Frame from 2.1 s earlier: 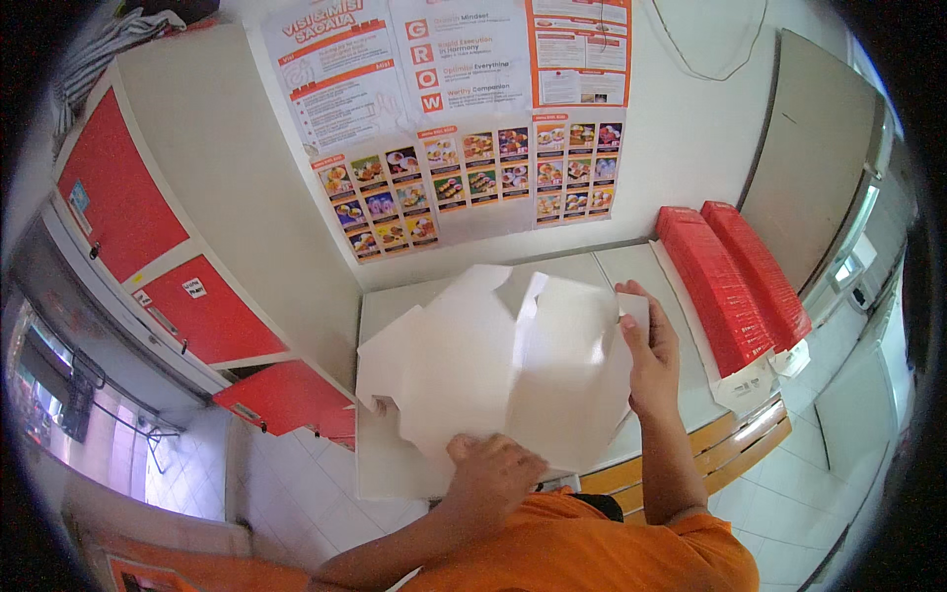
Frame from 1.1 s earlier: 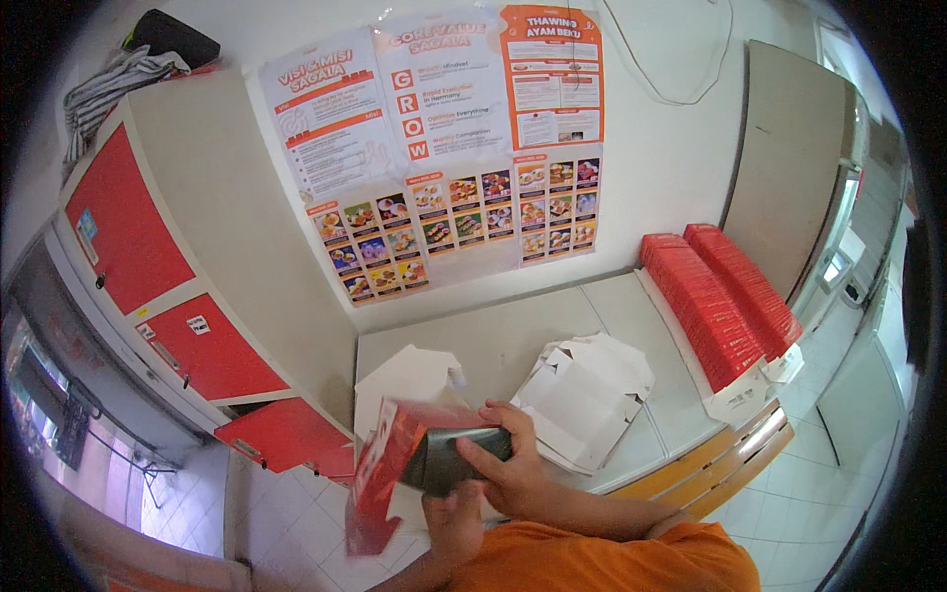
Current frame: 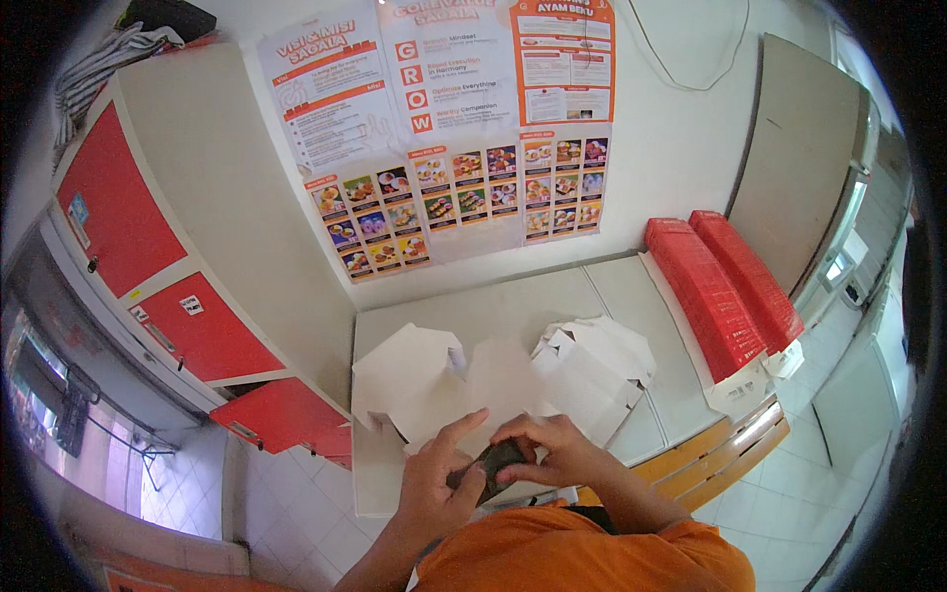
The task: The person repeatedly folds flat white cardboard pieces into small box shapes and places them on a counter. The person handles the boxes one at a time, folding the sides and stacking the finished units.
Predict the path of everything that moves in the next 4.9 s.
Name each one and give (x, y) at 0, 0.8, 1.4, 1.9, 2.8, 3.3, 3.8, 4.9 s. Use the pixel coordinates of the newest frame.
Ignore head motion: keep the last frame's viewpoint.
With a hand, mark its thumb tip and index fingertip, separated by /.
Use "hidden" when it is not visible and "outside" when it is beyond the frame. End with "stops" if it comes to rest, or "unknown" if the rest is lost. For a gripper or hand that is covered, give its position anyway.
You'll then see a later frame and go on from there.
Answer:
red and white cardboard box: (496, 422) (479, 420) (435, 349) (419, 381) stops
red and white cardboard box: hidden hidden hidden hidden (573, 383) (573, 383) (571, 396) (547, 395)
left hand: (482, 467)/(474, 415) (460, 472)/(447, 439) (415, 430)/(401, 413) (417, 438)/(394, 410) (414, 458)/(399, 436) (443, 470)/(431, 452) (503, 473)/(500, 464) (538, 372)/(540, 367)
right hand: (504, 464)/(504, 428) (528, 407)/(531, 387) (459, 364)/(462, 336) (471, 370)/(468, 353) (530, 420)/(541, 399) (544, 439)/(548, 412) (562, 403)/(572, 404) (575, 388)/(583, 384)

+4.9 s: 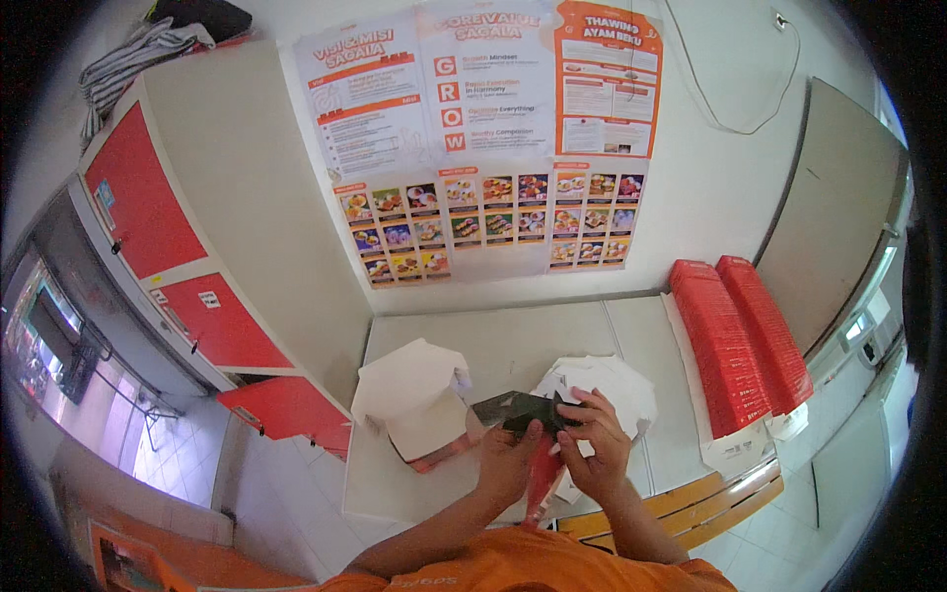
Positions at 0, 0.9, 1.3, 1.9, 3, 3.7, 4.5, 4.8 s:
red and white cardboard box: (536, 437) (526, 482) (571, 431) (561, 428) (531, 434) (524, 498) (474, 431) (448, 419)
left hand: (530, 414)/(534, 409) (539, 488)/(541, 476) (559, 495)/(557, 488) (555, 494)/(558, 484) (530, 449)/(530, 439) (492, 489)/(494, 468) (450, 484)/(440, 459) (455, 474)/(437, 450)
right hand: (561, 437)/(569, 435) (559, 494)/(568, 479) (630, 416)/(653, 387) (614, 408)/(621, 387) (532, 472)/(544, 427) (519, 503)/(517, 467) (541, 453)/(545, 437) (489, 409)/(503, 377)

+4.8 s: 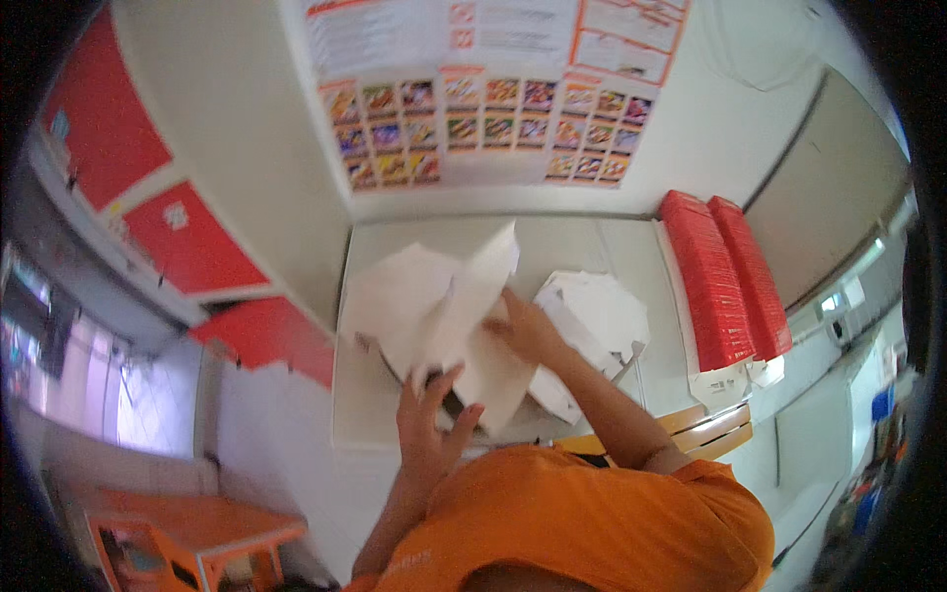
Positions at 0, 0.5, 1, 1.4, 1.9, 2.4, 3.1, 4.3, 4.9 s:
red and white cardboard box: (476, 333) (405, 296) (385, 337) (409, 335) (492, 303) stops
red and white cardboard box: (592, 333) (592, 333) (592, 333) (592, 333) (592, 333) (587, 328) (598, 304) (594, 385) (572, 371)
left hand: (471, 397)/(449, 369) (394, 358)/(380, 336) (394, 365)/(386, 338) (391, 372)/(394, 354) (392, 376)/(379, 360) (515, 385)/(509, 364) (530, 300)/(534, 296) (545, 398)/(537, 377) (555, 446)/(559, 426)
right hand: (491, 323)/(505, 288) (448, 298)/(460, 272) (461, 300)/(463, 290) (449, 305)/(459, 296) (524, 391)/(535, 375) (568, 342)/(575, 343) (558, 389)/(568, 366) (593, 366)/(596, 345) (608, 360)/(633, 330)

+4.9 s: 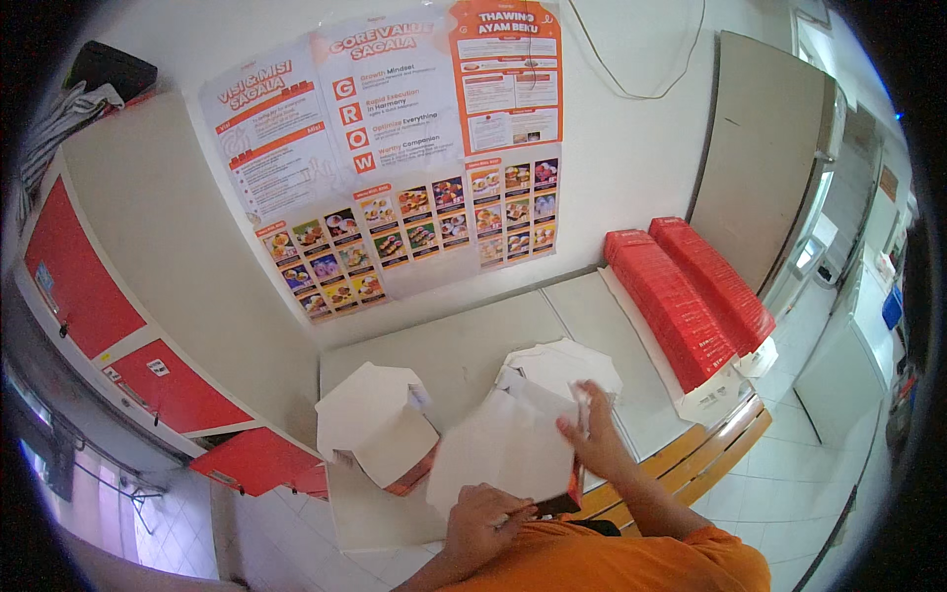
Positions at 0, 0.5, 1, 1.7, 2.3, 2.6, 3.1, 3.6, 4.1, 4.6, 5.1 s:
red and white cardboard box: (511, 451) (483, 473) (465, 472) (453, 471) (499, 457) (510, 462) (509, 494) (502, 473) (493, 497) (453, 440) (374, 387)
left hand: (527, 517)/(526, 498) (462, 457)/(487, 440) (469, 466)/(465, 452) (461, 474)/(461, 452) (482, 469)/(477, 462) (485, 488)/(480, 465) (481, 495)/(473, 465) (491, 492)/(480, 476) (481, 505)/(461, 478) (441, 506)/(427, 473) (366, 468)/(348, 454)
right hand: (559, 426)/(577, 390) (522, 477)/(506, 450) (576, 449)/(543, 408) (505, 490)/(489, 464) (525, 476)/(511, 426) (530, 471)/(524, 426) (512, 496)/(491, 468) (503, 498)/(490, 472) (491, 502)/(486, 494) (518, 453)/(523, 433) (405, 410)/(413, 381)

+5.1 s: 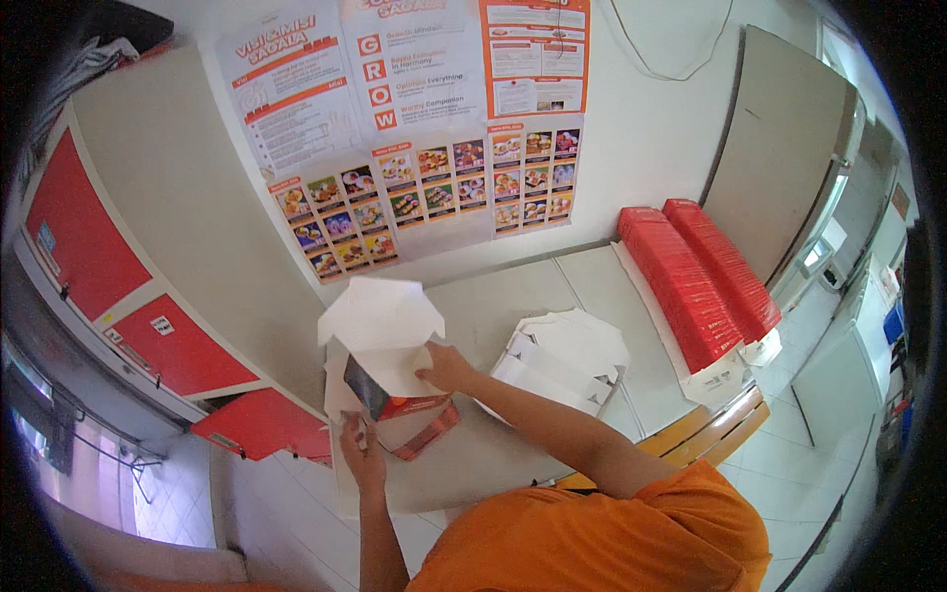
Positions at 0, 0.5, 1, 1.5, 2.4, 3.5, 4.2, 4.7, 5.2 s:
red and white cardboard box: (388, 348) (380, 380) (383, 385) stops
red and white cardboard box: (559, 364) (559, 364) (559, 364) (559, 364) (612, 343) (612, 348) (608, 397) (631, 332) (664, 337)
left hand: (375, 431)/(358, 417) (378, 442)/(365, 424) (378, 451)/(375, 427) (385, 445)/(381, 431) (521, 412)/(496, 379) (520, 380)/(523, 375) (538, 438)/(520, 400) (558, 459)/(558, 448) (520, 381)/(532, 374)
right hand: (417, 373)/(426, 344) (427, 372)/(425, 361) (424, 373)/(424, 365) (452, 380)/(463, 367) (565, 379)/(564, 377) (552, 409)/(558, 396) (555, 422)/(560, 404) (618, 361)/(625, 349) (586, 425)/(582, 379)

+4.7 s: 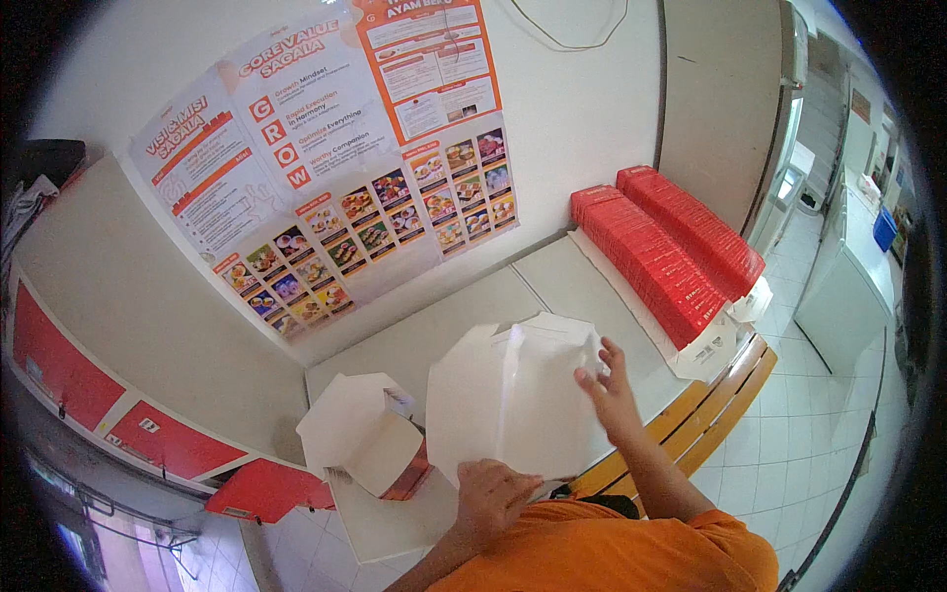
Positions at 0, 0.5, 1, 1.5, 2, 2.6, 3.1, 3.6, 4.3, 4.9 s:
red and white cardboard box: (515, 403) (504, 432) (479, 447) (506, 448) (504, 465) (489, 412) (423, 458) (356, 388) (355, 442) (349, 444)
left hand: (532, 486)/(531, 475) (468, 421)/(487, 406) (482, 445)/(488, 432) (490, 448)/(496, 448) (486, 466)/(487, 433) (458, 464)/(424, 427) (443, 517)/(409, 489) (365, 473)/(345, 462) (369, 485)/(356, 464) (343, 506)/(332, 481)
right hand: (581, 371)/(590, 353) (539, 461)/(524, 415) (511, 457)/(492, 430) (543, 457)/(530, 398) (519, 457)/(519, 431) (541, 459)/(542, 448) (447, 432)/(455, 401) (392, 398)/(395, 369) (403, 399)/(401, 392) (420, 408)/(431, 393)

